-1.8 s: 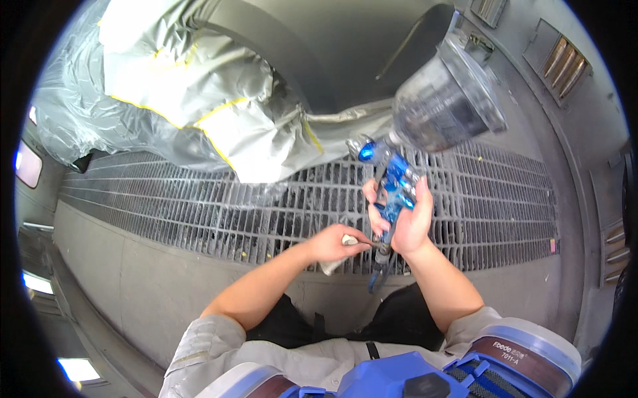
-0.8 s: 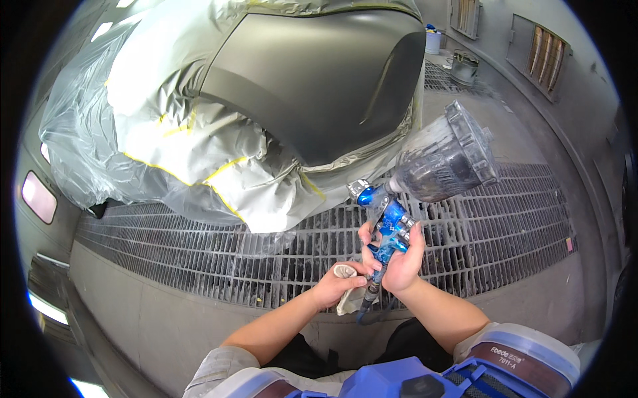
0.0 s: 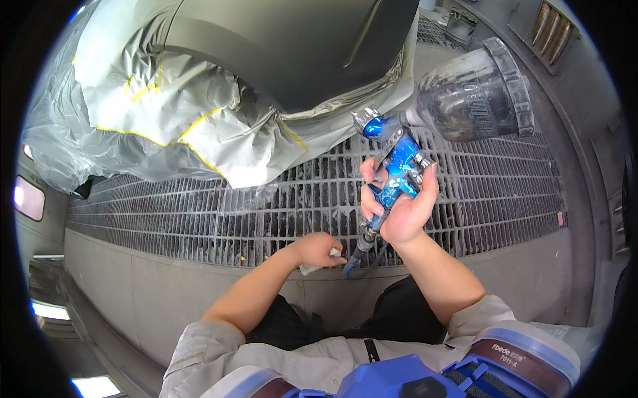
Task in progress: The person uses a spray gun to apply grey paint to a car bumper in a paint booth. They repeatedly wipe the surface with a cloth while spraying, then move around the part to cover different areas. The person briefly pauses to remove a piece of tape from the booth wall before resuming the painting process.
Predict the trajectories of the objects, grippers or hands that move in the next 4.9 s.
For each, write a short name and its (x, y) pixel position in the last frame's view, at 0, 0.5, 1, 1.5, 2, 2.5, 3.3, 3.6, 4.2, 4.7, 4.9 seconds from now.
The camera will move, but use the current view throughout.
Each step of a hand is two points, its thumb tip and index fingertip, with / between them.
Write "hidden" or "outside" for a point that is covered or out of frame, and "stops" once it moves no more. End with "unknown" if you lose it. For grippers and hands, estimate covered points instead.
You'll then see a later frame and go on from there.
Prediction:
blue spray gun with paint cup: (404, 149) (397, 149) (390, 151) (384, 152) stops
folded off-white wiping cloth: (314, 266) (312, 267) (311, 268) (311, 267) (311, 268) (311, 266) (306, 255) stops
left hand: (339, 263)/(333, 257) (337, 261)/(337, 258) (333, 262)/(340, 257) (334, 261)/(340, 256) (334, 261)/(340, 256) (332, 262)/(339, 256) (329, 249)/(325, 240) (329, 249)/(326, 240) (327, 250)/(323, 244) stops
right hand: (440, 162)/(373, 170) (431, 161)/(366, 165) (418, 161)/(362, 177) (414, 161)/(356, 177) (412, 161)/(355, 177) (416, 162)/(356, 180) (413, 161)/(354, 179) (415, 161)/(354, 179) (411, 161)/(355, 178) (412, 162)/(355, 180) (416, 162)/(354, 181)

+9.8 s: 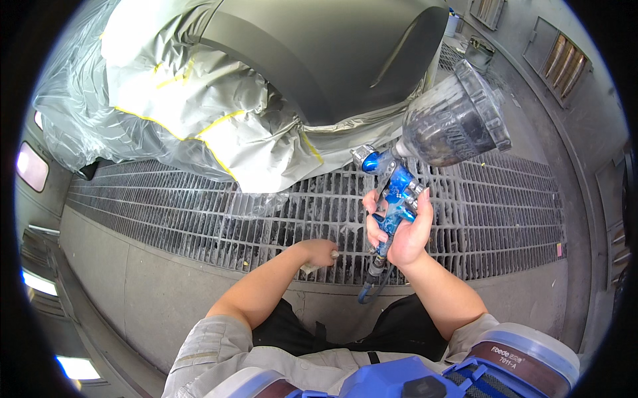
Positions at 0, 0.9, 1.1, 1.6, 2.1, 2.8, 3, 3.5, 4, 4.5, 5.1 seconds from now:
blue spray gun with paint cup: (400, 175) (397, 177) (397, 176) (398, 176) (398, 176) (390, 174) (378, 171) (326, 169) (319, 189) (360, 175) (356, 135)
folded off-white wiping cloth: (309, 268) (308, 269) (307, 268) (308, 269) (307, 269) (302, 273) (298, 272) (280, 281) (307, 249) (301, 234) (223, 122)
dark air hose: (362, 298) (362, 299) (362, 299) (361, 299) (360, 300) (350, 296) (333, 289) (291, 270) (282, 275) (295, 306) (303, 266)
left hand: (330, 263)/(332, 257) (328, 263)/(332, 256) (327, 263)/(332, 254) (327, 264)/(332, 255) (325, 264)/(333, 255) (321, 266)/(324, 257) (317, 264)/(319, 257) (302, 272)/(297, 268) (318, 228)/(304, 238) (290, 210)/(309, 216) (213, 131)/(216, 124)
right hand: (431, 186)/(373, 201) (429, 186)/(373, 201) (429, 185)/(372, 201) (430, 186)/(371, 203) (429, 185)/(371, 202) (422, 186)/(363, 198) (417, 191)/(351, 193) (359, 185)/(305, 190) (344, 209)/(308, 173) (409, 189)/(322, 206) (389, 139)/(330, 152)

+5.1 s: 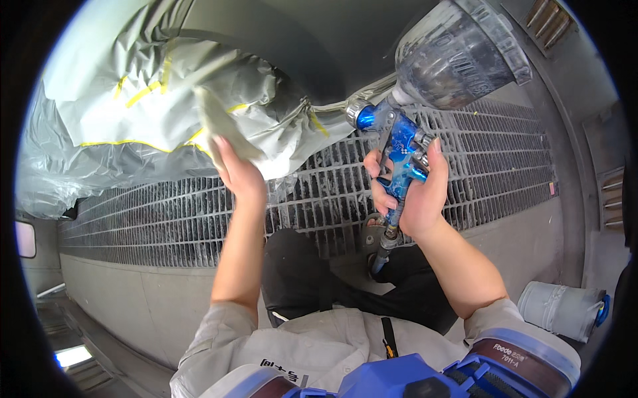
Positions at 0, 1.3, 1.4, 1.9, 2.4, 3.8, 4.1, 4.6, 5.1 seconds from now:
blue spray gun with paint cup: (403, 130) (406, 128) (405, 129) (408, 121) (414, 117) (419, 102) (420, 101) (417, 100) (414, 102)
folded off-white wiping cloth: (223, 124) (273, 83) (239, 54) (272, 49) (294, 54) outside (322, 4) outside (333, 186)
dark air hose: (377, 268) (391, 262) (391, 263) (380, 263) (368, 256) (376, 246) (378, 238) (374, 244) (365, 252)
left hand: (217, 138)/(213, 127) (277, 116)/(287, 81) (262, 80)/(252, 46) (267, 86)/(290, 50) (309, 88)/(324, 52) outside (334, 35)/(353, 7) outside (335, 157)/(343, 161)
right hand: (436, 135)/(376, 150) (441, 139)/(379, 157) (442, 139)/(380, 157) (450, 136)/(377, 152) (445, 130)/(387, 142) (445, 114)/(395, 119) (451, 119)/(394, 120) (448, 117)/(388, 125) (451, 121)/(378, 129)

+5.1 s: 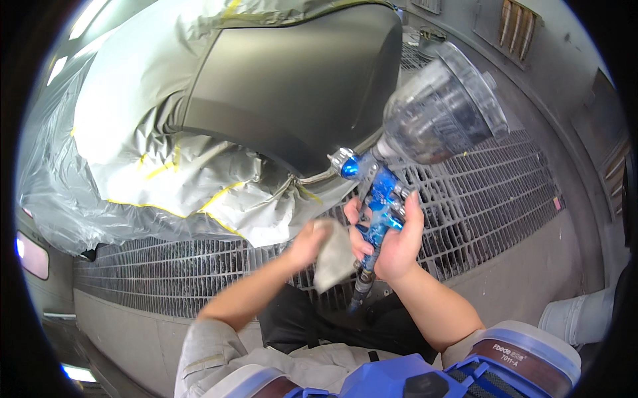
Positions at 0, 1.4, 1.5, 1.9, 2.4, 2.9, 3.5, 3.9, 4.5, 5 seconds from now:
blue spray gun with paint cup: (383, 179) (244, 219) (247, 232) (249, 223) (236, 233) (227, 237) (255, 232) (268, 242) (318, 239) (336, 229)
folded off-white wiping cloth: (333, 255) (255, 312) (259, 319) (265, 328) (267, 349) (272, 346) (272, 343) (272, 342) (270, 345) (321, 322)
dark air hose: (355, 306) hidden hidden (229, 304) (226, 298) (222, 299) (238, 302) (241, 308) (271, 317) (319, 342)
left hand: (332, 230)/(340, 232) (256, 286)/(263, 280) (261, 293)/(267, 286) (250, 307)/(259, 301) (254, 334)/(259, 328) (261, 332)/(268, 326) (260, 329)/(267, 323) (262, 329)/(265, 322) (262, 334)/(265, 332) (334, 300)/(341, 295)
right hand: (417, 188)/(356, 207) (271, 231)/(234, 243) (276, 244)/(238, 253) (250, 253)/(239, 226) (236, 256)/(228, 232) (237, 258)/(219, 241) (263, 255)/(246, 236) (285, 271)/(258, 248) (331, 247)/(305, 248) (359, 228)/(326, 243)

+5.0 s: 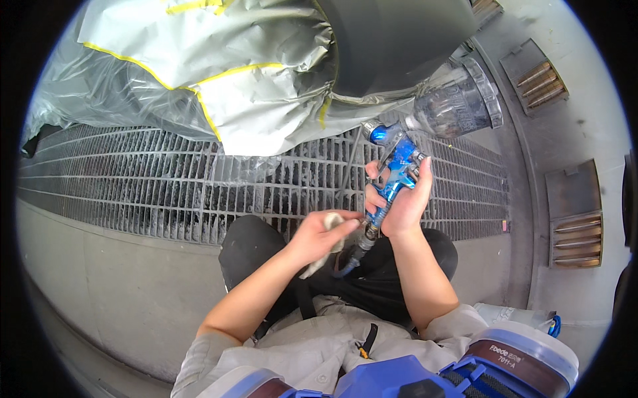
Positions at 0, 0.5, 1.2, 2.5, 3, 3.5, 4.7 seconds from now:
blue spray gun with paint cup: (404, 148) (412, 150) (387, 145) (472, 169) (465, 161) (500, 132) (547, 84)
folded off-white wiping cloth: (328, 247) (349, 245) (348, 234) (341, 252) (359, 260) (362, 254) (336, 240)
dark air hose: (342, 272) (353, 265) (346, 258) (368, 266) (379, 266) (379, 258) (382, 237)
left hand: (354, 224)/(357, 220) (375, 227)/(379, 224) (350, 205)/(359, 206) (364, 240)/(372, 240) (367, 272)/(371, 260) (370, 263)/(370, 253) (356, 242)/(355, 229)
right hand: (431, 158)/(383, 158) (439, 160)/(392, 158) (410, 150)/(372, 159) (491, 191)/(442, 177) (502, 188)/(428, 177) (537, 169)/(461, 138) (572, 118)/(527, 94)

